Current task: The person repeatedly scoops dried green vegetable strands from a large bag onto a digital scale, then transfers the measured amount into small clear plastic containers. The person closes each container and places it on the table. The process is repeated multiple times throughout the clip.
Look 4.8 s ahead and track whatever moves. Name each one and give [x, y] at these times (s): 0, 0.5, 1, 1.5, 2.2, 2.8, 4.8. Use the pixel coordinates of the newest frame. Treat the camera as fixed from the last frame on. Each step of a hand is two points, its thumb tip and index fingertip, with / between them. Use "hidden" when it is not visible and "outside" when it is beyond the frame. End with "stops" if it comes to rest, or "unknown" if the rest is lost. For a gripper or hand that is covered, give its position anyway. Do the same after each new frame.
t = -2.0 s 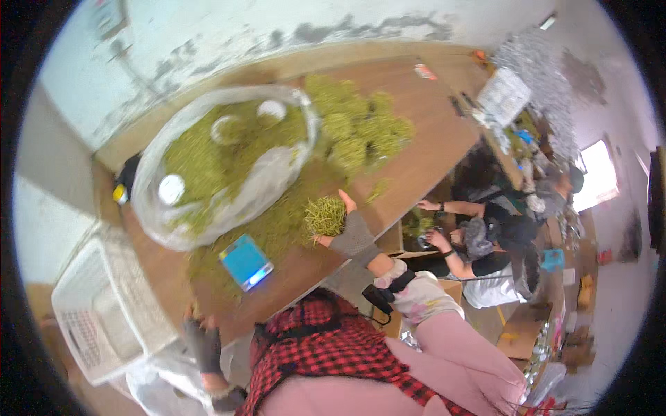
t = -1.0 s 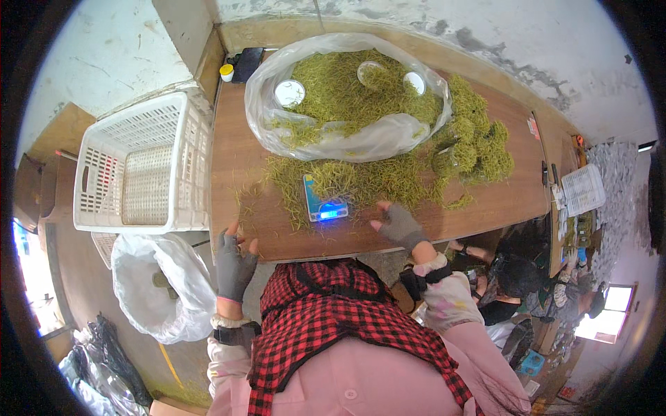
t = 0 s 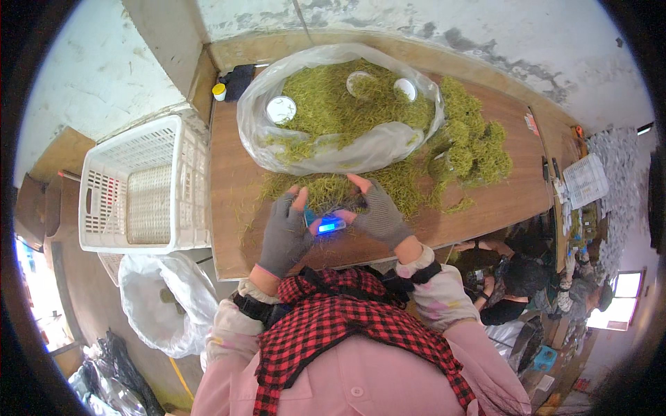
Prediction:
clear plastic jar of green strands: [329, 194] [332, 195] [333, 198] [325, 197] [325, 197] [325, 197] [347, 201]
round clear lid with white liner: [361, 85] [361, 85] [361, 85] [361, 85] [349, 105] [314, 130] [331, 198]
left hand: [316, 221]/[306, 189] [323, 218]/[323, 195] [324, 214]/[322, 200] [313, 217]/[304, 194] [278, 193]/[257, 169] [316, 136]/[313, 117] [337, 214]/[322, 171]
right hand: [341, 212]/[350, 175] [371, 186]/[375, 176] [347, 211]/[346, 183] [363, 137]/[369, 119] [361, 115]/[361, 112] [335, 158]/[339, 149] [360, 190]/[357, 185]

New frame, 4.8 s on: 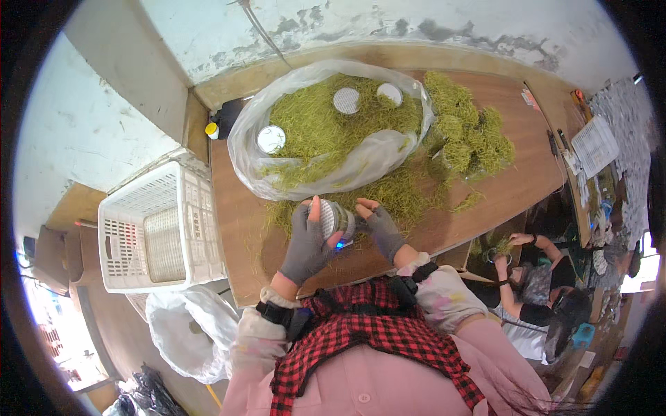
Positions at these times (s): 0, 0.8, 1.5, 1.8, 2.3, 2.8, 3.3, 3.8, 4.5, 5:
clear plastic jar of green strands: [341, 220] [311, 241] [304, 244] [297, 250] [299, 266] [305, 293] [298, 274] [263, 277] hidden hidden
round clear lid with white liner: [326, 219] [267, 241] [266, 247] [260, 250] [262, 260] [265, 279] [267, 272] [260, 279] hidden hidden
left hand: [337, 233]/[314, 195] [251, 231]/[279, 198] [263, 222]/[288, 204] [246, 236]/[267, 208] [259, 246]/[272, 207] [262, 253]/[288, 222] [263, 264]/[272, 221] [289, 283]/[260, 240] [200, 338]/[186, 338] [242, 300]/[219, 297]
right hand: [359, 205]/[357, 200] [319, 265]/[353, 199] [327, 263]/[333, 209] [315, 247]/[333, 199] [327, 278]/[336, 212] [332, 303]/[339, 258] [329, 273]/[328, 222] [292, 279]/[287, 274] [441, 182]/[470, 171] [429, 172]/[459, 149]

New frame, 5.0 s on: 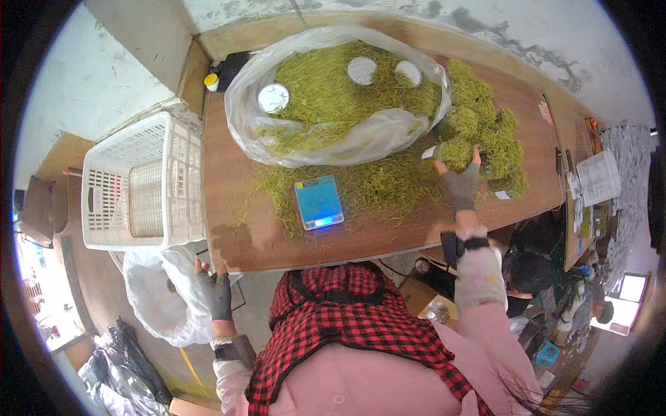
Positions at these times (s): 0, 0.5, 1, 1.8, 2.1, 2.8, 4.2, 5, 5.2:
clear plastic jar of green strands: [454, 155] [322, 190] [324, 187] [324, 187] [325, 191] [326, 187] [321, 191] stops
left hand: [220, 265]/[197, 259] [239, 252]/[212, 237] [242, 255]/[218, 239] [280, 224]/[264, 193] [321, 217]/[310, 174] [325, 208]/[313, 173] [310, 219]/[295, 185] [310, 202]/[309, 191] [311, 202]/[309, 191]
right hand: [436, 162]/[470, 145] [316, 214]/[334, 160] [375, 227]/[382, 196] [349, 222]/[360, 182] [324, 203]/[321, 181] [332, 190]/[336, 176] [331, 209]/[329, 168] [389, 186]/[395, 178] [404, 177]/[409, 173]

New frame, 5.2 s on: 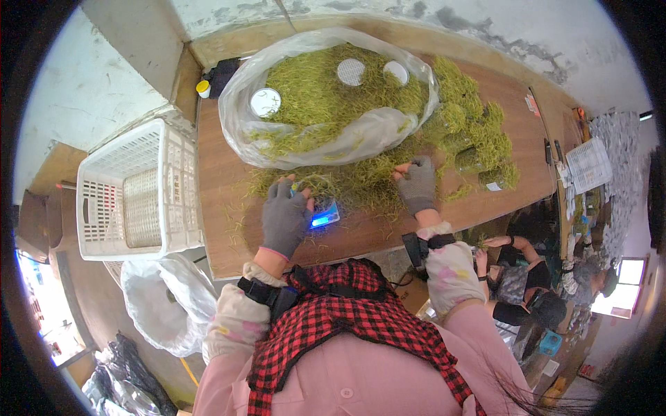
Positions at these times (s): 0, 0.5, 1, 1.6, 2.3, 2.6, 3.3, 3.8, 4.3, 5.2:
clear plastic jar of green strands: [317, 191] [318, 197] [319, 196] [314, 202] [314, 202] [314, 202] [316, 197] [326, 199] [326, 194] [305, 221]
round clear lid with white liner: [351, 72] [351, 72] [351, 72] [356, 71] [283, 151] [275, 161] [305, 194] [317, 195] [298, 191] [278, 232]
left hand: [307, 202]/[305, 191] [312, 204]/[307, 183] [314, 204]/[308, 188] [288, 192]/[250, 151] [290, 172]/[266, 131] [280, 177]/[257, 133] [315, 208]/[290, 174] [329, 211]/[316, 176] [314, 208]/[289, 164] [291, 246]/[266, 195]
right hand: [397, 175]/[400, 170] [320, 195]/[320, 186] [353, 98]/[364, 74] [349, 87]/[348, 59] [309, 128]/[260, 145] [309, 148]/[283, 155] [324, 206]/[318, 190] [332, 200]/[334, 192] [342, 184]/[343, 173] [320, 186]/[311, 180]

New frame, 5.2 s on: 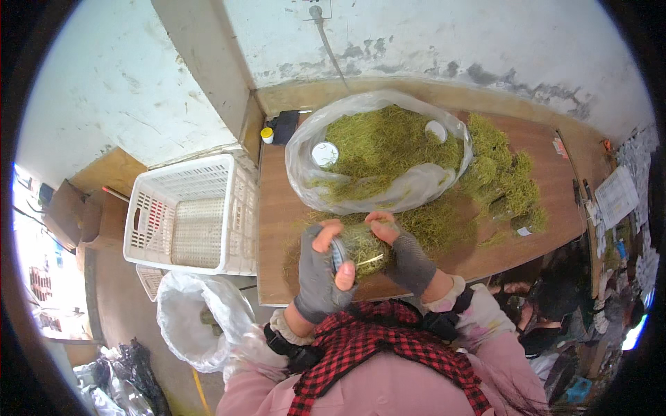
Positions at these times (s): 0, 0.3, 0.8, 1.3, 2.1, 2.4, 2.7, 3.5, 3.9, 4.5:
clear plastic jar of green strands: [363, 250] [368, 244] [343, 274] hidden hidden hidden hidden hidden hidden hidden
clear plastic jar of green strands: [497, 202] [497, 202] [497, 202] [511, 197] [360, 235] stops
round clear lid with white liner: [339, 258] [336, 251] [311, 275] hidden hidden hidden hidden hidden hidden hidden
left hand: [353, 265]/[336, 225] [343, 249]/[327, 217] [322, 272]/[307, 250] [185, 329]/[182, 329] [301, 283]/[274, 266] [302, 283]/[278, 268] [308, 280]/[289, 263] [357, 255]/[348, 229] [358, 252]/[351, 229] [360, 246]/[362, 234]
right hand: [377, 223]/[368, 219] [382, 229]/[382, 219] [409, 235]/[409, 239] [498, 201]/[527, 198] [358, 255]/[373, 207] [385, 261]/[402, 216] [401, 290]/[400, 272] [383, 248]/[385, 233] [380, 235]/[384, 230] [434, 175]/[444, 156]

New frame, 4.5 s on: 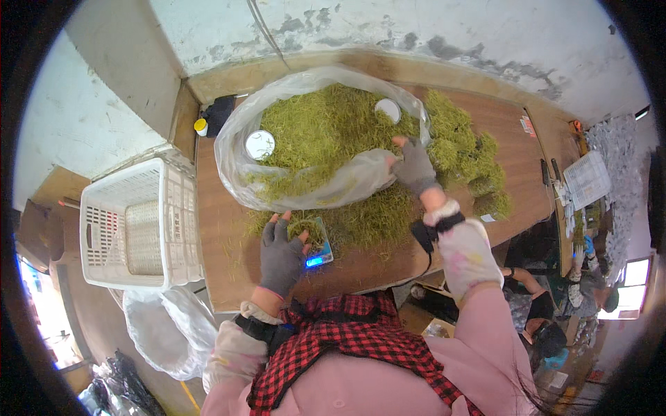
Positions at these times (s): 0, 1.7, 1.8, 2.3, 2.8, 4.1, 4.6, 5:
clear plastic jar of green strands: [307, 233] [310, 232] [309, 233] [309, 233] [311, 233] [320, 237] [324, 241] [308, 241]
round clear lid with white liner: [387, 111] [284, 228] [274, 227] [264, 239] [288, 235] [307, 229] [295, 232] [266, 236]
left hand: [304, 247]/[304, 234] [285, 241]/[266, 218] [274, 243]/[265, 223] [269, 251]/[254, 233] [292, 251]/[272, 227] [319, 249]/[309, 218] [314, 258]/[287, 215] [228, 231]/[268, 207]
right hand: [386, 161]/[397, 139] [321, 261]/[321, 208] [319, 258]/[323, 205] [331, 282]/[313, 265] [322, 258]/[327, 210] [324, 242]/[321, 231] [343, 226]/[332, 224] [313, 261]/[336, 213]

